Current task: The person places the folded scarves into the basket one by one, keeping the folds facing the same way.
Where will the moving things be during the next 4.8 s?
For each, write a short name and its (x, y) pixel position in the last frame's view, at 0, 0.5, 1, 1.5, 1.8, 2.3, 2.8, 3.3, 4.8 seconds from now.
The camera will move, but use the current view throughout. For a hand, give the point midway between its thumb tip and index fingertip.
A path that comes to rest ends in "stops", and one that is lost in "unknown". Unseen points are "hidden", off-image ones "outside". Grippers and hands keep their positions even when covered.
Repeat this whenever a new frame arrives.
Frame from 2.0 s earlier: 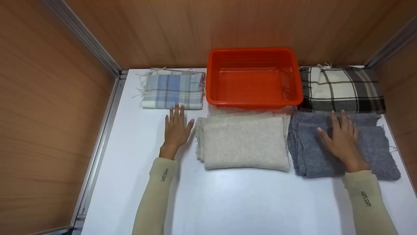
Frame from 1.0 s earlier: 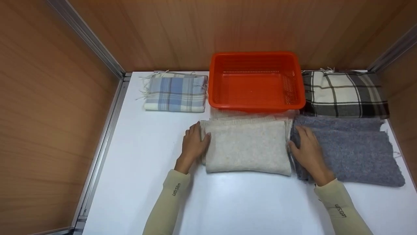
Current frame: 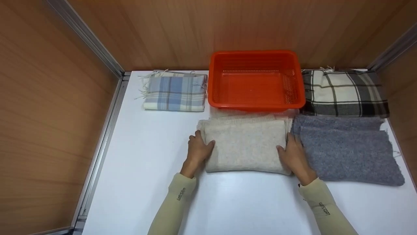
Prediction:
folded cream scarf: (247, 145) (247, 145) (247, 146) (247, 146) (247, 146) (250, 147) (252, 147) (255, 142) (265, 124)
left hand: (204, 136) (208, 138) (210, 138) (209, 137) (209, 137) (211, 139) (211, 139) (211, 135) (215, 117)
right hand: (281, 139) (279, 142) (280, 142) (279, 141) (278, 141) (280, 141) (284, 142) (292, 136) (307, 120)

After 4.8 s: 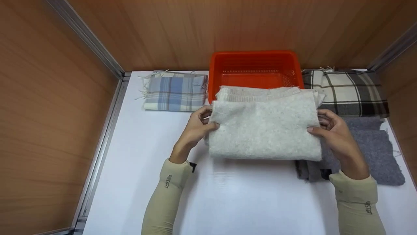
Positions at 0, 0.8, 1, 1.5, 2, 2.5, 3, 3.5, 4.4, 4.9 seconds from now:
folded cream scarf: (266, 124) (265, 115) (264, 112) (263, 107) (263, 104) (263, 98) (264, 92) (263, 87) (263, 79) (260, 76)
left hand: (215, 117) (216, 109) (216, 107) (215, 101) (216, 96) (217, 92) (218, 85) (216, 81) (218, 73) (217, 69)
right hand: (307, 120) (304, 110) (303, 108) (302, 102) (301, 98) (301, 93) (300, 86) (299, 81) (300, 74) (297, 73)

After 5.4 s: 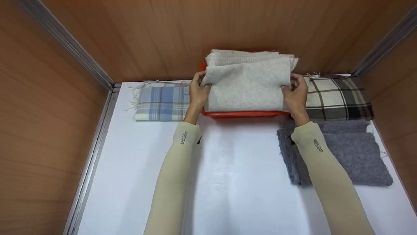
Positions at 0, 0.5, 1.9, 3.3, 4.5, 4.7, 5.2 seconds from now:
folded cream scarf: (248, 82) (246, 83) (241, 92) stops
left hand: (206, 78) (207, 81) (216, 95) (243, 123) (276, 153) (278, 154) (284, 158)
right hand: (282, 80) (279, 82) (309, 98) (354, 132) (368, 145) stops

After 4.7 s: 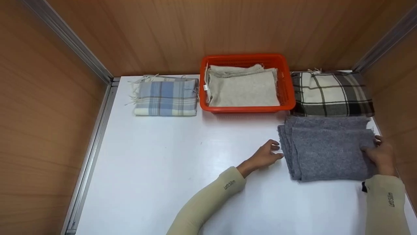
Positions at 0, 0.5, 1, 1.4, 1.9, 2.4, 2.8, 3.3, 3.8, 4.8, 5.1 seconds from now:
folded gray scarf: (330, 149) (329, 148) (326, 151) (321, 152) (314, 153) (307, 153) (301, 153) (297, 153) (292, 153) (282, 144) (280, 142)
left hand: (279, 150) (285, 154) (285, 154) (282, 153) (278, 151) (270, 149) (264, 148) (259, 149) (254, 147) (238, 139) (234, 138)
right hand: (368, 143) (368, 144) (363, 145) (358, 146) (349, 146) (341, 144) (335, 146) (332, 146) (330, 143) (320, 132) (318, 129)

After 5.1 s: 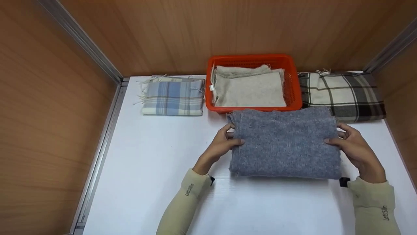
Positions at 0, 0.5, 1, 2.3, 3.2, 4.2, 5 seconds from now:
folded gray scarf: (285, 144) (282, 136) (276, 128) (267, 116) (264, 107) (259, 97) (256, 89)
left hand: (238, 138) (233, 132) (226, 124) (217, 113) (215, 104) (213, 95) (212, 88)
right hand: (324, 131) (324, 125) (318, 121) (307, 107) (302, 98) (298, 88) (294, 80)

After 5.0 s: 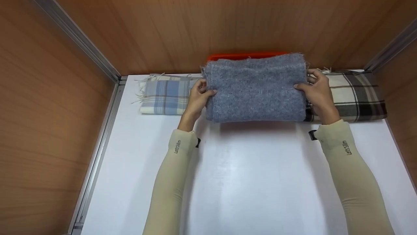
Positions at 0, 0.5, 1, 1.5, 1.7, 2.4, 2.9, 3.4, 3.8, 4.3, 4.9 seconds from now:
folded gray scarf: (255, 89) (255, 84) (255, 84) (254, 80) (255, 80) (253, 82) (252, 86) stops
left hand: (210, 87) (210, 81) (210, 80) (210, 78) (210, 77) (213, 81) (215, 88) (223, 99) (225, 101) (235, 109) (259, 125)
right hand: (294, 79) (294, 74) (294, 74) (294, 71) (293, 71) (289, 75) (284, 80) (280, 95) (278, 100) (306, 104) (332, 111)

